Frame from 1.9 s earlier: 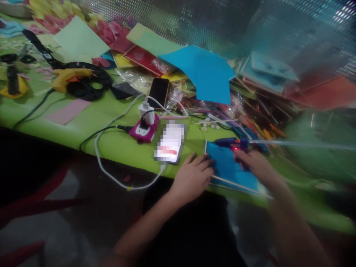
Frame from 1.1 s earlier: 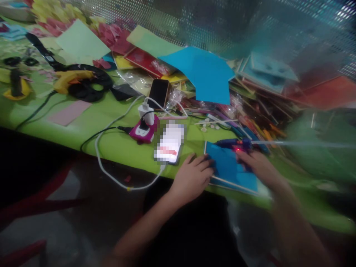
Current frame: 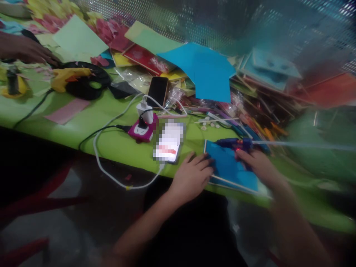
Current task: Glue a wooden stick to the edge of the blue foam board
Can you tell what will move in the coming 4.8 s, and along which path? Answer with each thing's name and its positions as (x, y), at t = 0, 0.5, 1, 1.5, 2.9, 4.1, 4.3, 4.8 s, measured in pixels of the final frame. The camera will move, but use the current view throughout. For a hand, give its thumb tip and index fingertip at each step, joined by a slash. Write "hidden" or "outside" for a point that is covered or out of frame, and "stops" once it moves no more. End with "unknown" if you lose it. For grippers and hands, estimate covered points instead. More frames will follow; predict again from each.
thin wooden stick: (238, 185) (238, 185) (238, 185) (239, 186) (238, 186) (250, 191) (249, 189) (247, 188)
dark blue hot glue gun: (239, 146) (240, 146) (247, 148) (244, 147) (251, 150) (256, 151) (252, 150) (248, 149)
left hand: (211, 175)/(215, 171) (211, 175)/(215, 171) (211, 174)/(215, 171) (211, 174)/(215, 171) (210, 174)/(215, 171) (218, 176)/(226, 171) stops
right hand: (235, 149)/(237, 161) (236, 149)/(238, 161) (243, 152)/(245, 164) (239, 150)/(242, 162) (246, 153)/(249, 166) (252, 154)/(253, 167) (248, 153)/(249, 166) (246, 153)/(248, 166)

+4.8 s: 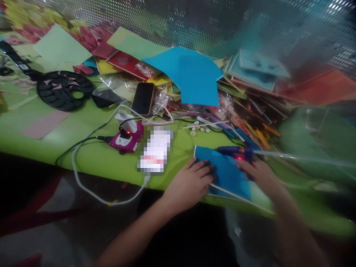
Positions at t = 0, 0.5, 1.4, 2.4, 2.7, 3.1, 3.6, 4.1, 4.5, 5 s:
thin wooden stick: (238, 197) (239, 197) (239, 197) (248, 196) stops
dark blue hot glue gun: (239, 154) (242, 155) (249, 157) (250, 159) (248, 158) (246, 159) (245, 158) (246, 159) (252, 161) (259, 162)
left hand: (211, 184)/(217, 178) (211, 185)/(217, 178) (211, 185)/(215, 180) (221, 191)/(227, 183) stops
right hand: (236, 159)/(240, 172) (238, 160)/(241, 173) (244, 162)/(245, 175) (246, 164)/(243, 171) (244, 163)/(242, 172) (242, 162)/(243, 173) (241, 162)/(243, 173) (242, 162)/(244, 173) (249, 164)/(250, 177) (254, 165)/(256, 180)

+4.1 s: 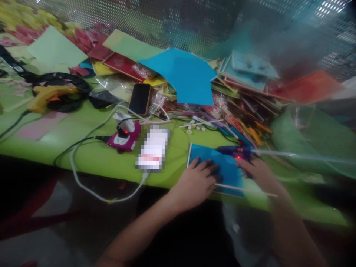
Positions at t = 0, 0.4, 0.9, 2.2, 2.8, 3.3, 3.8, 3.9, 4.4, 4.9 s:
dark blue hot glue gun: (239, 154) (245, 156) (251, 157) (251, 158) (245, 158) (251, 159) (256, 160) (256, 160) (248, 159) (249, 159)
right hand: (235, 158)/(238, 168) (241, 159)/(244, 172) (247, 160)/(249, 174) (246, 162)/(251, 175) (241, 162)/(246, 175) (248, 164)/(251, 178) (254, 164)/(252, 174) (253, 164)/(249, 172) (245, 162)/(244, 173) (245, 163)/(246, 174)

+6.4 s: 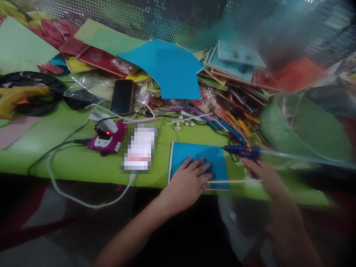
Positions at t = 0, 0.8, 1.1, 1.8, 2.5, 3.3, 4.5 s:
thin wooden stick: (230, 182) (229, 182) (230, 182) (229, 182) (230, 182) (228, 182) (205, 145)
dark blue hot glue gun: (246, 154) (246, 153) (238, 152) (238, 153) (237, 153) (284, 167) hidden
left hand: (209, 183)/(213, 176) (209, 183)/(213, 176) (209, 183)/(214, 177) (209, 183)/(213, 177) (208, 183)/(214, 176) (207, 181)/(214, 174) (183, 156)/(184, 146)
right hand: (242, 159)/(243, 169) (242, 158)/(241, 169) (234, 157)/(235, 167) unknown

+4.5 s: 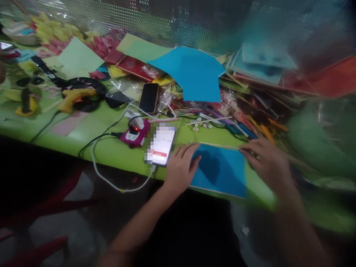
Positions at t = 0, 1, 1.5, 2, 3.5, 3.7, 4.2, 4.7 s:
left hand: (201, 155)/(202, 146) (199, 160)/(200, 154) (200, 160)/(201, 149) (201, 161)/(202, 146) (201, 159)/(200, 145) (201, 159)/(200, 146) (200, 158)/(201, 146) (196, 152)/(197, 142)
right hand: (240, 151)/(237, 151) (230, 151)/(224, 150) (230, 150)/(223, 150) (231, 149)/(223, 149) (240, 159)/(234, 152) (240, 159)/(233, 152) (239, 160)/(234, 152) (249, 158)/(245, 149)

